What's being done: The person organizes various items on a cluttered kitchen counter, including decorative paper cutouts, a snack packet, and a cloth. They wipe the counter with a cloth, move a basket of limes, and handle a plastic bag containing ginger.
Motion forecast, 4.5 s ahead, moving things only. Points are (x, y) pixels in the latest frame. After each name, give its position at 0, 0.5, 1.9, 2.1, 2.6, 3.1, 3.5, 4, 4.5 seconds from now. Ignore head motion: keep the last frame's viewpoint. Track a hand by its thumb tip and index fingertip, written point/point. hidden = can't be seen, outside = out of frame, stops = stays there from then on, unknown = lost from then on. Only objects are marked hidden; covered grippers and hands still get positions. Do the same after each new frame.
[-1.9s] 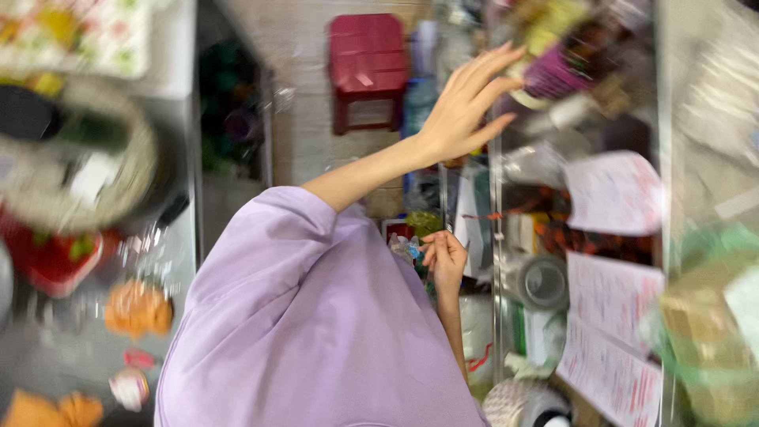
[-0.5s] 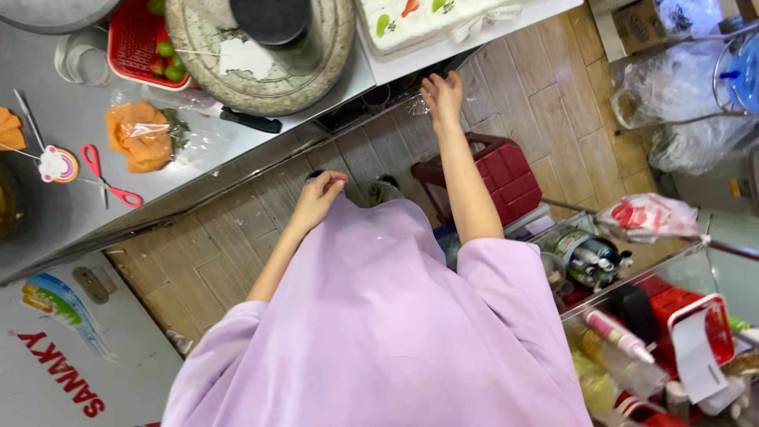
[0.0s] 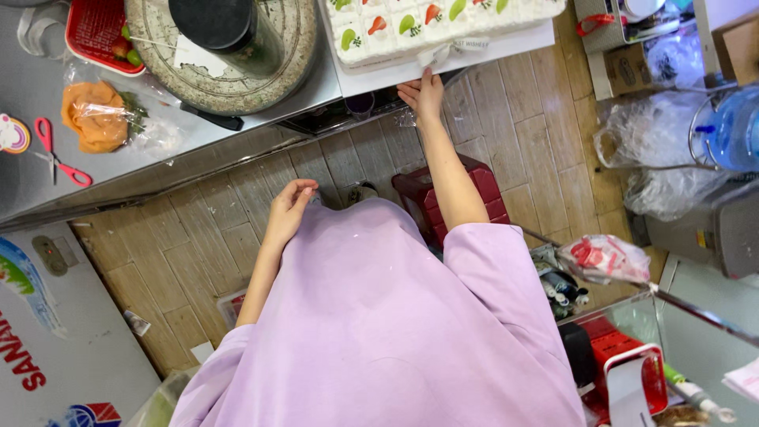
decorated white sheet cake on board: (441, 21) (451, 19) (335, 123) stops
left hand: (309, 188)/(313, 183) (310, 191)/(315, 185) (333, 206)/(333, 219) (331, 215)/(331, 228) (324, 285)/(320, 289) outside outside outside outside
right hand: (429, 63)/(417, 70) (428, 73)/(416, 80) (422, 197)/(412, 204) (419, 240)/(415, 238) (375, 394)/(371, 385) outside outside outside outside

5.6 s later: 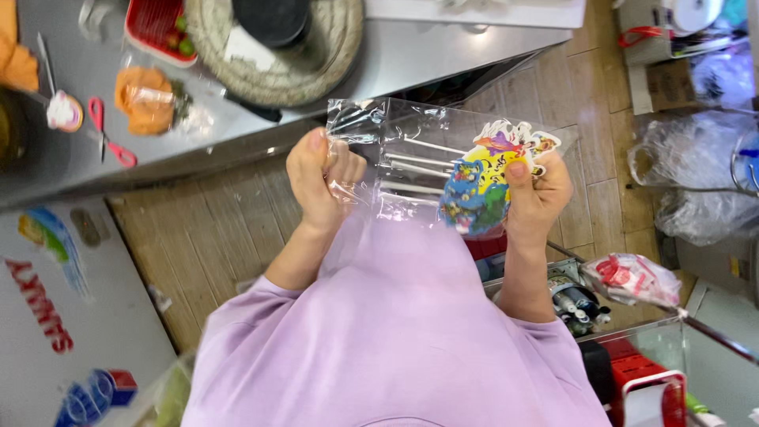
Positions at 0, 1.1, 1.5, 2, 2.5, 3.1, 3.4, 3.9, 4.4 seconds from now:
clear bag of blue and yellow cake toppers: (474, 172) (412, 119) (400, 112) (421, 110) (407, 116) (411, 95) (409, 89) (401, 95) (398, 91)
left hand: (327, 144)/(335, 172) (347, 117)/(343, 93) (310, 97)/(302, 88) (340, 136)/(333, 103) (341, 130)/(350, 112) (349, 115)/(358, 95) (347, 105)/(349, 89) (338, 75)/(312, 75) (305, 75)/(291, 73)
right hand: (503, 169)/(505, 157) (439, 138)/(449, 107) (447, 128)/(459, 95) (469, 104)/(489, 97) (450, 115)/(458, 93) (463, 121)/(480, 38) (455, 117)/(478, 41) (436, 103)/(444, 73) (444, 115)/(457, 99)

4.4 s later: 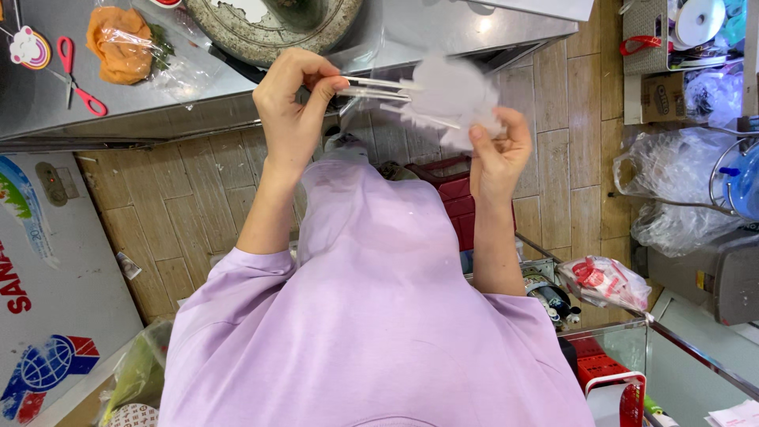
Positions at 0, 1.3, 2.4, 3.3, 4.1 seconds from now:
clear bag of blue and yellow cake toppers: (436, 101) (449, 126) (453, 125) (446, 112) (460, 114)
left hand: (345, 75)/(331, 72) (377, 115)/(375, 81) (388, 130)/(383, 116) (353, 100)/(350, 92) (366, 111)/(368, 79)
right hand: (475, 128)/(490, 114) (483, 132)/(489, 149) (480, 132)/(529, 90) (517, 120)/(565, 81) (548, 126)/(576, 89)

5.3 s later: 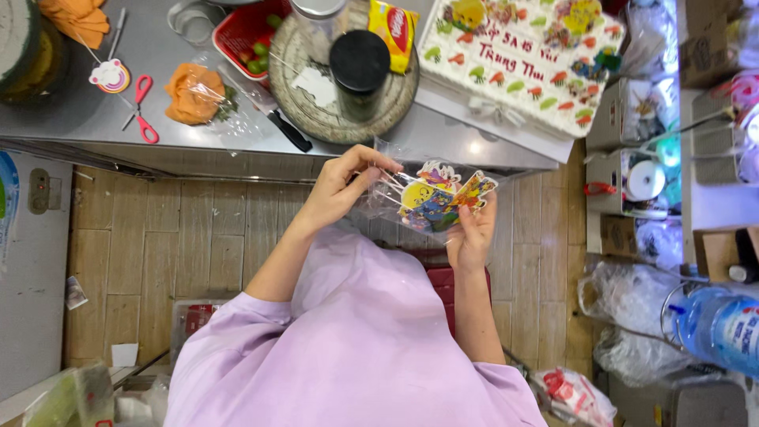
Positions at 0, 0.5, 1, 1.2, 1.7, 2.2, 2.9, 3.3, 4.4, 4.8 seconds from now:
clear bag of blue and yellow cake toppers: (433, 197) (327, 168) (282, 143) (279, 145) (314, 121) (345, 101) outside hidden hidden hidden
left hand: (379, 174)/(389, 165) (180, 143)/(235, 128) (166, 101)/(145, 71) (146, 76)/(148, 42) (211, 2)/outside outside outside outside (381, 146)/(381, 145) (392, 141)/(393, 139)
right hand: (460, 206)/(480, 178) (336, 158)/(347, 129) (282, 133)/(293, 103) (283, 130)/(279, 105) (347, 33)/(337, 17) (393, 6)/outside outside outside unknown

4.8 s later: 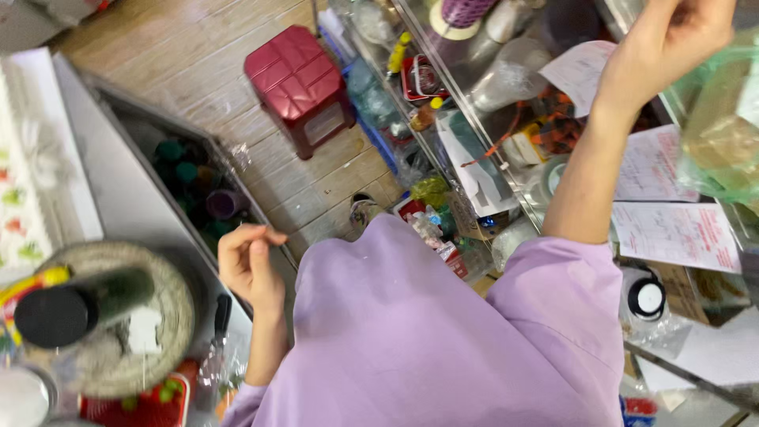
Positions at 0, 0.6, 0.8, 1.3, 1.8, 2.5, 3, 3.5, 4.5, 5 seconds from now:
clear bag of cartoon figure cake toppers: hidden outside (27, 374) (112, 359) (136, 389) outside outside outside outside outside
left hand: (263, 237)/(260, 230) (157, 339)/(18, 339) (97, 384)/(27, 398) (122, 426)/outside (161, 400)/(151, 407) outside outside outside outside outside
right hand: outside (150, 287)/(94, 214) (129, 391)/(68, 344) (104, 360)/(113, 350) (106, 375)/(140, 355) (100, 426)/(106, 413) outside outside outside outside/(49, 421)

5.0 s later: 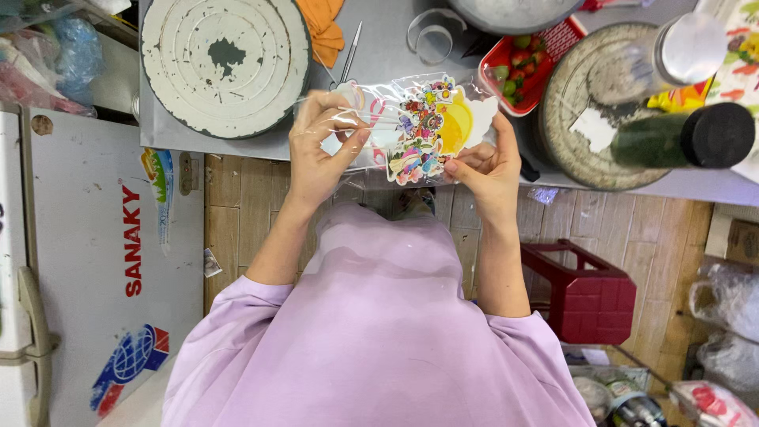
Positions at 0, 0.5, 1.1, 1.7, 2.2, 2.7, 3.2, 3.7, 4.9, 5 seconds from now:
clear bag of cartoon figure cake toppers: (427, 128) (520, 116) (557, 124) (548, 121) (535, 124) (437, 97) (362, 77) (360, 80) outside outside
single green and yellow cake topper: hidden hidden hidden hidden hidden hidden hidden (338, 93) (200, 22) (199, 24)
left hand: (368, 132)/(364, 124) (449, 120)/(455, 106) (514, 134)/(523, 115) (515, 128)/(521, 112) (512, 125)/(515, 116) (411, 108)/(412, 94) (343, 90)/(322, 70) (337, 92)/(328, 83) (221, 29)/(191, 10) (224, 35)/(190, 8)
right hand: (448, 163)/(486, 105) (526, 150)/(565, 87) (537, 155)/(553, 90) (548, 136)/(587, 74) (536, 130)/(547, 86) (473, 121)/(484, 79) (397, 117)/(410, 79) (381, 108)/(437, 46) (377, 108)/(378, 83) (356, 151)/(344, 106)

